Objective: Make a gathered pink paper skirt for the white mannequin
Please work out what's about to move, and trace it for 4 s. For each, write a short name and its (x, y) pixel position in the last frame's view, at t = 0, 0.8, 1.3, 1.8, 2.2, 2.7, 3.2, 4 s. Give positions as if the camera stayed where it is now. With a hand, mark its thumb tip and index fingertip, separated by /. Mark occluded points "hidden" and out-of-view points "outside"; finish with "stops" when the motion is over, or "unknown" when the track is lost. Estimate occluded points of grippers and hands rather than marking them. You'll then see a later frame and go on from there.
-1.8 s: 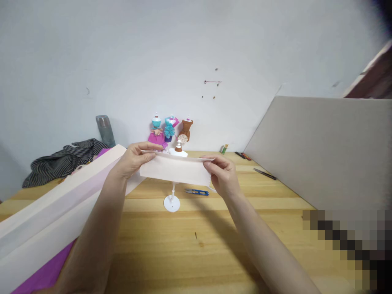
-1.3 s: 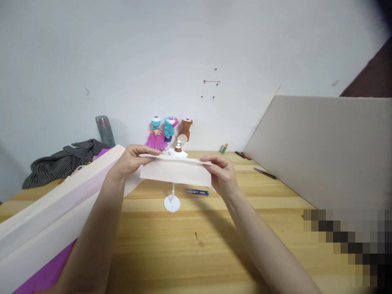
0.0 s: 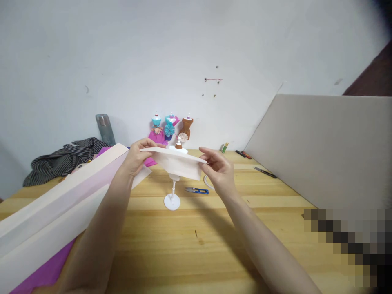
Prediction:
pale pink paper strip: (176, 163) (175, 159) (174, 162) (173, 167) (164, 175) (158, 180) (155, 192) (163, 216)
left hand: (156, 154)/(155, 149) (157, 147)/(154, 152) (160, 154)/(153, 155) (154, 172)/(156, 164) (152, 169)/(153, 167) (149, 163)/(148, 164) (149, 171)/(148, 171) (160, 185)/(159, 185)
right hand: (200, 162)/(198, 150) (201, 160)/(200, 159) (196, 166)/(197, 155) (194, 168)/(193, 164) (189, 187)/(181, 194) (194, 185)/(187, 182) (176, 169)/(170, 171) (178, 176)/(171, 177)

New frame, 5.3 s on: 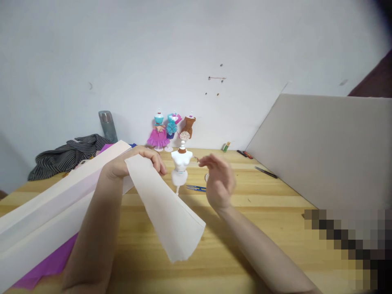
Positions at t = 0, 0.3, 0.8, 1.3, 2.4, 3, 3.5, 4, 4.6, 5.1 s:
pale pink paper strip: (164, 207) (166, 193) (182, 176) (182, 173) (185, 170) (183, 171) (181, 170) stops
left hand: (155, 178)/(157, 175) (154, 165)/(154, 165) (167, 181)/(165, 176) (165, 169)/(166, 170) (163, 171)/(165, 172) (169, 170)/(165, 169) (162, 166)/(163, 165) (167, 162)/(167, 162) (163, 164)/(166, 162) (165, 160)/(166, 160)
right hand: (215, 182)/(211, 157) (205, 251)/(197, 239) (212, 166)/(209, 166) (209, 164)/(203, 153) (200, 171)/(199, 168) (200, 168)/(199, 166) (200, 166)/(198, 168) (199, 165)/(198, 166) (196, 164)/(196, 163) (196, 162)/(196, 160)

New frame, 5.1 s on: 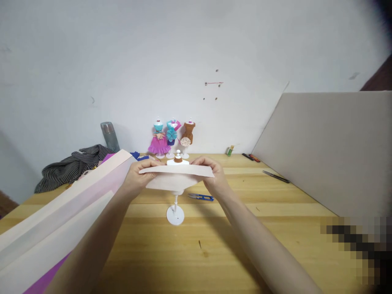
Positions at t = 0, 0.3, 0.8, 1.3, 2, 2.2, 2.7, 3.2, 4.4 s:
left hand: (161, 170)/(163, 170) (159, 166)/(159, 170) (162, 175)/(159, 172) (160, 185)/(164, 175) (165, 175)/(163, 181) (164, 175)/(164, 178) (163, 176)/(162, 180) (160, 179)/(159, 185) (165, 177)/(163, 178)
right hand: (193, 171)/(194, 169) (192, 170)/(193, 168) (191, 173)/(193, 173) (194, 174)/(198, 175) (194, 172)/(199, 173) (195, 175)/(200, 174) (194, 182)/(202, 180) (195, 186)/(202, 187) (192, 178)/(193, 175)

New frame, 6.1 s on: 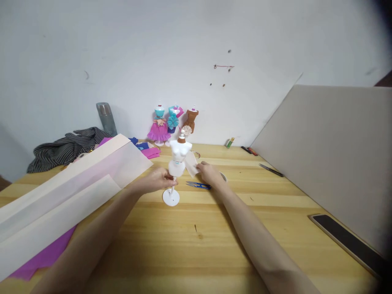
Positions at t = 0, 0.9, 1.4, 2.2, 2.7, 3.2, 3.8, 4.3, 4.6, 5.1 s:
white mini mannequin on stand: (177, 167) (181, 156) (186, 151) (183, 151) stops
large pale pink paper sheet: (70, 196) (70, 196) (72, 194) (72, 195) (81, 200) (92, 209) (94, 206) (91, 205) (95, 210) (89, 213)
left hand: (178, 184)/(175, 187) (161, 171)/(161, 175) (116, 182)/(114, 183) (117, 186)/(118, 189) (128, 192)/(129, 196) (116, 166)/(116, 164) (106, 161)/(109, 162) (109, 158)/(113, 159) (120, 172)/(121, 174) (124, 209)/(123, 215)
right hand: (202, 173)/(197, 170) (172, 181)/(169, 177) (178, 173)/(176, 166) (174, 174)/(171, 170) (174, 174)/(171, 170) (176, 176)/(175, 172) (168, 191)/(161, 189) (161, 205)/(161, 206) (161, 205)/(162, 206) (176, 180)/(184, 188)

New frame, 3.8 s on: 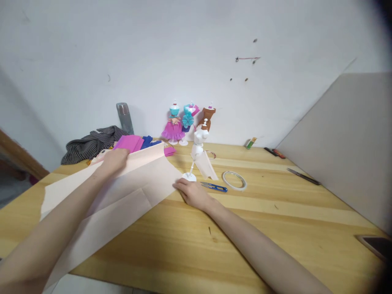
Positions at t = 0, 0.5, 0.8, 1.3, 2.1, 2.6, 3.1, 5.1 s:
white mini mannequin on stand: (197, 150) (197, 150) (197, 150) (197, 151) (182, 160) (166, 196) (164, 200) (200, 146)
large pale pink paper sheet: (113, 198) (112, 196) (115, 201) (110, 203) (109, 206) (109, 206) (109, 206) (111, 203)
left hand: (124, 157)/(126, 158) (127, 154)/(130, 155) (136, 168)/(137, 170) (139, 203)/(139, 208) (138, 199)/(140, 203) (122, 191)/(120, 196) (117, 194)/(116, 199) (136, 167)/(140, 166)
right hand: (182, 189)/(174, 187) (174, 202)/(174, 204) (175, 203)/(175, 204) (190, 179)/(199, 188) (194, 174)/(196, 179) (194, 187)/(193, 190) (193, 188)/(192, 191) (194, 166)/(192, 170)

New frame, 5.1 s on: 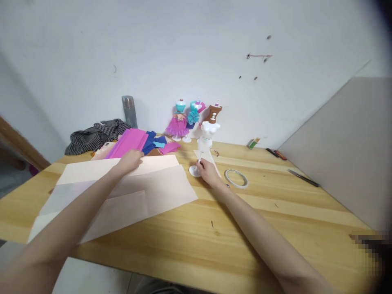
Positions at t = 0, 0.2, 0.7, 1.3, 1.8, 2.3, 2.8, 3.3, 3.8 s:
large pale pink paper sheet: (116, 194) (116, 193) (117, 186) (121, 190) (123, 190) (122, 191) (118, 190) (117, 192) (114, 180)
blue thread snips: (227, 185) (227, 185) (208, 178) (206, 179) (196, 189) (188, 190) (189, 187) (187, 187) (190, 180)
left hand: (141, 161)/(144, 160) (141, 159)/(144, 159) (138, 149)/(137, 153) (141, 164)/(143, 160) (135, 165)/(136, 165) (131, 170)/(130, 171) (127, 150)/(126, 155) (124, 165)/(126, 167) (119, 135)/(123, 133)
right hand: (198, 162)/(196, 166) (197, 161)/(195, 166) (211, 179)/(208, 178) (215, 182)/(209, 179) (195, 192)/(188, 185) (193, 190)/(186, 192) (195, 188)/(187, 189) (191, 187)/(185, 190) (190, 182)/(184, 184)

